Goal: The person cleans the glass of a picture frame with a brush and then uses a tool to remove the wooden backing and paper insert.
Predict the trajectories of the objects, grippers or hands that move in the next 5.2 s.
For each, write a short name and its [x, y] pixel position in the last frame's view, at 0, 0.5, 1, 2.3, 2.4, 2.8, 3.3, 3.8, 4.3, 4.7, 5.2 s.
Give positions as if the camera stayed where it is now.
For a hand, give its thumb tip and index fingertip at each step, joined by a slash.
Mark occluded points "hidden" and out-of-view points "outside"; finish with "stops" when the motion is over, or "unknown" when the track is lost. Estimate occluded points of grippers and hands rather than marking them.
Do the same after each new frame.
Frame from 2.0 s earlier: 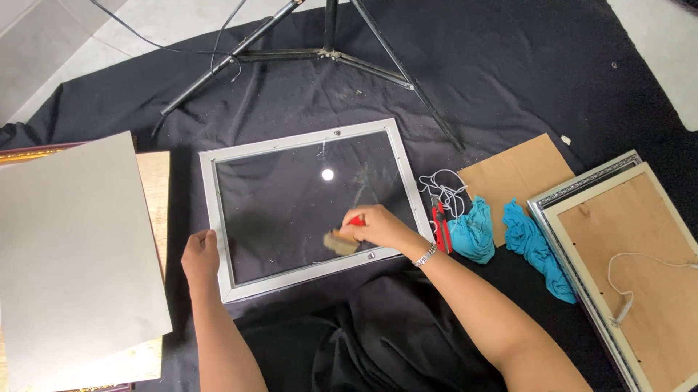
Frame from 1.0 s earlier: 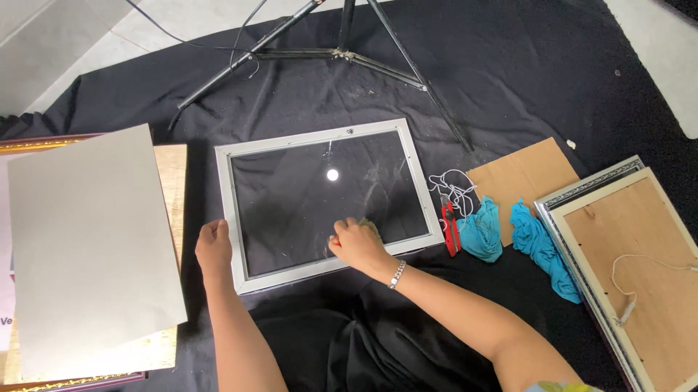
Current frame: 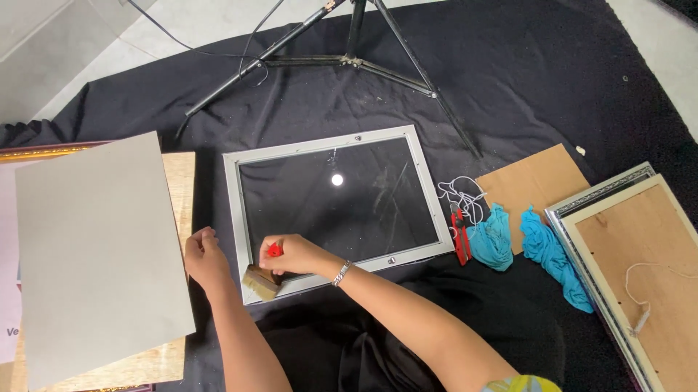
paintbrush with red-tipped wooden handle: [267, 271] [263, 268] [230, 198] [431, 130] [439, 127] [273, 173] [368, 165] [341, 203] [346, 203] [425, 194] [270, 260]
left hand: [204, 236]/[210, 231] [206, 237]/[212, 233] [207, 236]/[211, 232] [214, 231]/[218, 228] [215, 232]/[219, 229] [216, 233]/[220, 232] [219, 236]/[222, 234] [221, 237]/[223, 234] [199, 240]/[204, 237] [201, 236]/[206, 232] [190, 244]/[198, 238]
right hand: [264, 267]/[264, 263] [250, 263]/[252, 257] [221, 184]/[226, 186] [430, 124]/[433, 119] [435, 120]/[440, 120] [264, 175]/[270, 175] [372, 157]/[374, 154] [316, 205]/[321, 200] [354, 192]/[357, 188] [414, 192]/[420, 193] [265, 256]/[269, 253]

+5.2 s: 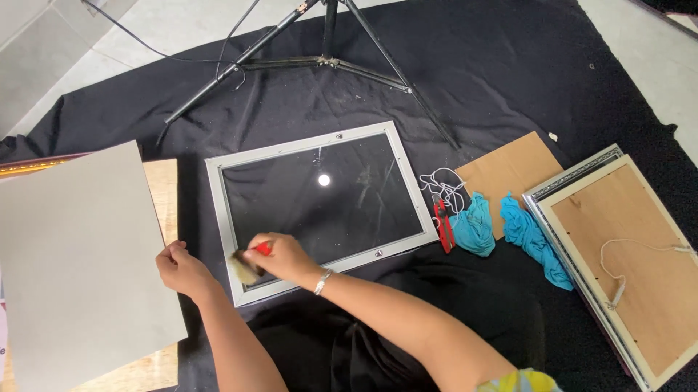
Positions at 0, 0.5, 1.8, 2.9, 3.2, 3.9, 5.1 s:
paintbrush with red-tipped wooden handle: [251, 259] [412, 179] [343, 234] [296, 256] [451, 189] [424, 200] [245, 274]
left hand: [170, 249]/[178, 244] [179, 246]/[184, 242] [180, 245]/[184, 241] [178, 251]/[184, 246] [191, 248]/[197, 245] [227, 277]/[206, 258] [197, 251]/[194, 252]
right hand: [245, 256]/[250, 253] [407, 170]/[415, 170] [335, 233]/[340, 235] [302, 246]/[303, 243] [445, 185]/[447, 184] [419, 189]/[424, 188] [244, 254]/[248, 259]

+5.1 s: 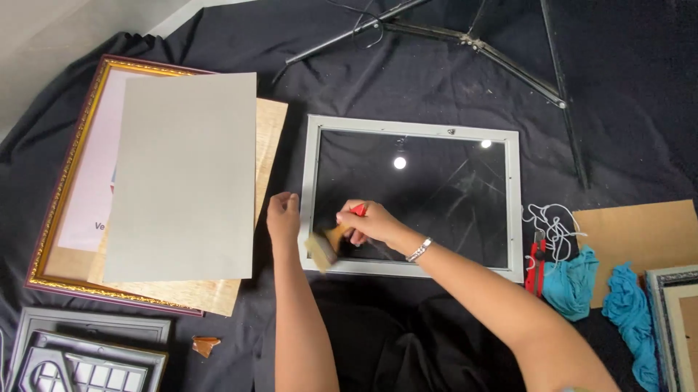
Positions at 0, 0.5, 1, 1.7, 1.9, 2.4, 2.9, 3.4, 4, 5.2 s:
paintbrush with red-tipped wooden handle: [334, 236] [326, 148] [345, 136] [476, 138] [382, 130] [434, 151] [479, 160] [328, 192] [496, 210] [462, 221]
left hand: [294, 196]/[289, 196] [305, 194]/[299, 197] [317, 205]/[310, 198] [320, 201]/[307, 196] [319, 198]/[307, 195] [310, 189]/[302, 192] [303, 182]/[300, 190] [271, 181]/[271, 181] [268, 181]/[276, 181] [280, 183]/[283, 186]
right hand: [339, 218]/[340, 223] [335, 130]/[337, 131] [350, 133]/[351, 129] [474, 137]/[478, 137] [381, 128]/[384, 129] [447, 138]/[451, 137] [473, 158]/[476, 162] [329, 185]/[328, 184] [491, 206]/[496, 212] [460, 218]/[465, 220]

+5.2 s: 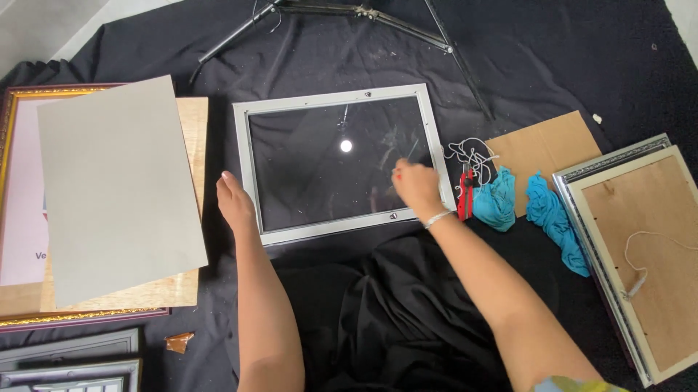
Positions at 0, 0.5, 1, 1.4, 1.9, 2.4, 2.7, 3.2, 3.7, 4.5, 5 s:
paintbrush with red-tipped wooden handle: [401, 174] [292, 200] [440, 180] [452, 181] [457, 152] [452, 166] [441, 168] [436, 146] [401, 205] [359, 204] [326, 180]
left hand: [220, 170]/[226, 176] [233, 189]/[236, 187] [349, 211]/[337, 200] [354, 239]/[353, 215] [359, 245]/[352, 216] [368, 235]/[349, 222] [366, 230]/[352, 225] [270, 175]/[269, 170] [255, 183]/[256, 182] [254, 180]/[258, 176] [245, 182]/[249, 177]
right hand: [398, 172]/[404, 173] [295, 191]/[295, 188] [442, 170]/[441, 170] [454, 167]/[456, 169] [456, 154]/[458, 149] [458, 154]/[460, 149] [442, 159]/[442, 153] [443, 146]/[446, 142] [403, 202]/[403, 199] [368, 213]/[368, 204] [331, 192]/[333, 186]

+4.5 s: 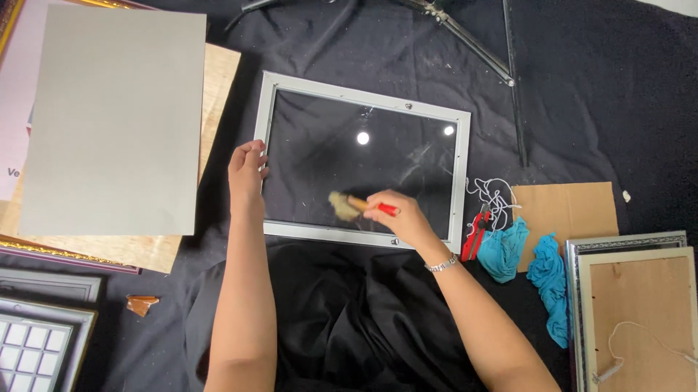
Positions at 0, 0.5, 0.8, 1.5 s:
paintbrush with red-tipped wooden handle: [360, 205] [333, 170] [303, 154] [293, 163]
left hand: [256, 147]/[262, 144] [246, 148]/[252, 143] [238, 152]/[244, 143] [239, 151]/[248, 140]
right hand: [366, 217]/[369, 208] [335, 184]/[338, 179] [304, 167]/[306, 164] [290, 130]/[298, 136]

